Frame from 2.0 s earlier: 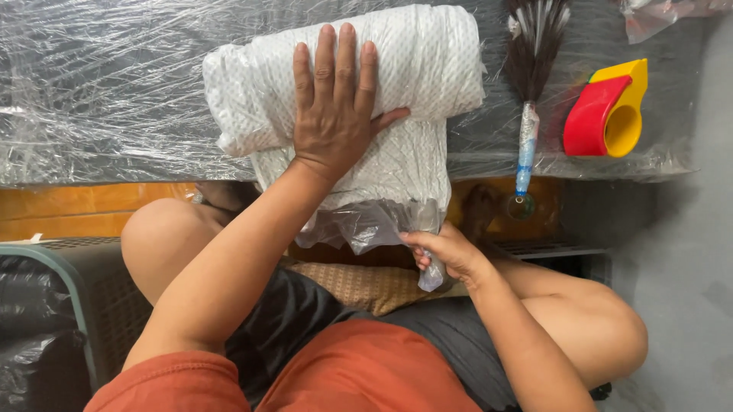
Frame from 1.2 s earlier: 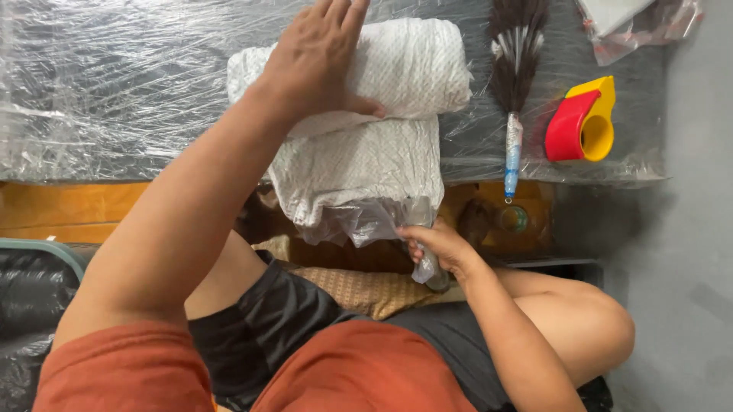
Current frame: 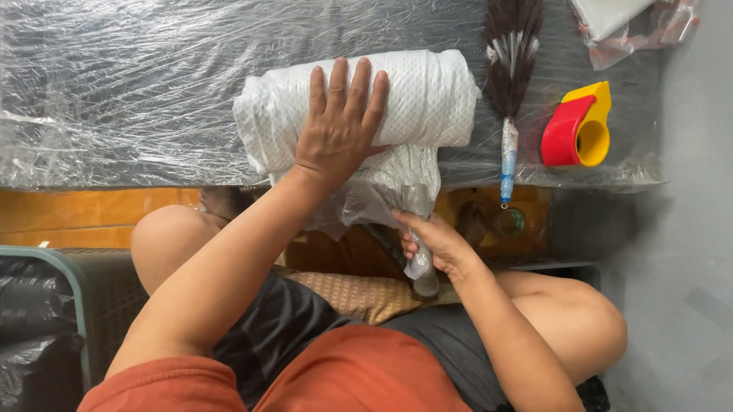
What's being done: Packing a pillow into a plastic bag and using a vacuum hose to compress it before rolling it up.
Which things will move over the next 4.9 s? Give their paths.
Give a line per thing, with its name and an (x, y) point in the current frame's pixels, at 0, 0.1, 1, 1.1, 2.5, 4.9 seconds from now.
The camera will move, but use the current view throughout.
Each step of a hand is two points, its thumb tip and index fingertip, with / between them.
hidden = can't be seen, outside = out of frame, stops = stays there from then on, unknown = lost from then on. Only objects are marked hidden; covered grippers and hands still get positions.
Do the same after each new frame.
white pillow in clear plastic bag: (361, 135) (362, 135) (363, 130) (362, 129) (353, 120) (356, 90)
left hand: (379, 107)/(383, 78) (374, 106)/(385, 81) (399, 144)/(385, 72) (399, 144)/(385, 70) (425, 81)/(456, 40) unknown

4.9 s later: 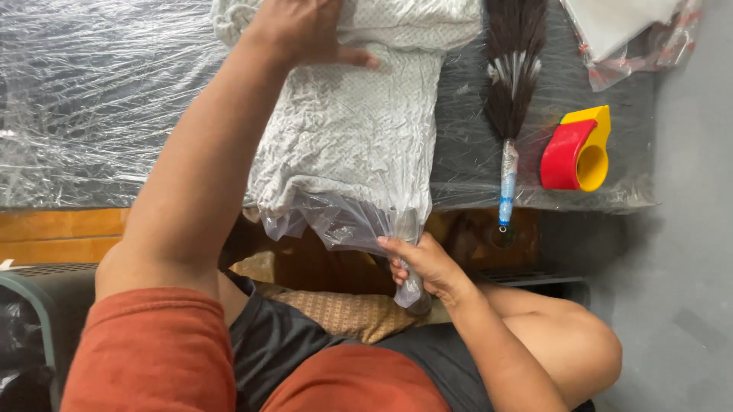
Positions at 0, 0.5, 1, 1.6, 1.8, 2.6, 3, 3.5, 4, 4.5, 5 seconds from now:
white pillow in clear plastic bag: (349, 109) (348, 106) (367, 95) (356, 96) (355, 98) (350, 95) (346, 97) (357, 88) (359, 78) (365, 78) (371, 78)
vacuum hose with grey nozzle: (410, 275) (411, 275) (403, 264) (395, 264) (391, 262) (390, 265) (410, 292) (292, 285) (307, 265) (391, 217) (416, 242)
right hand: (380, 241)/(392, 248) (378, 241)/(392, 247) (377, 220)/(386, 231) (372, 218)/(379, 239) (368, 208)/(371, 227) (371, 180)/(372, 201) (387, 176)/(400, 190) (401, 207)/(407, 208) (410, 209)/(420, 213) (411, 201)/(418, 212) (416, 198)/(423, 206)

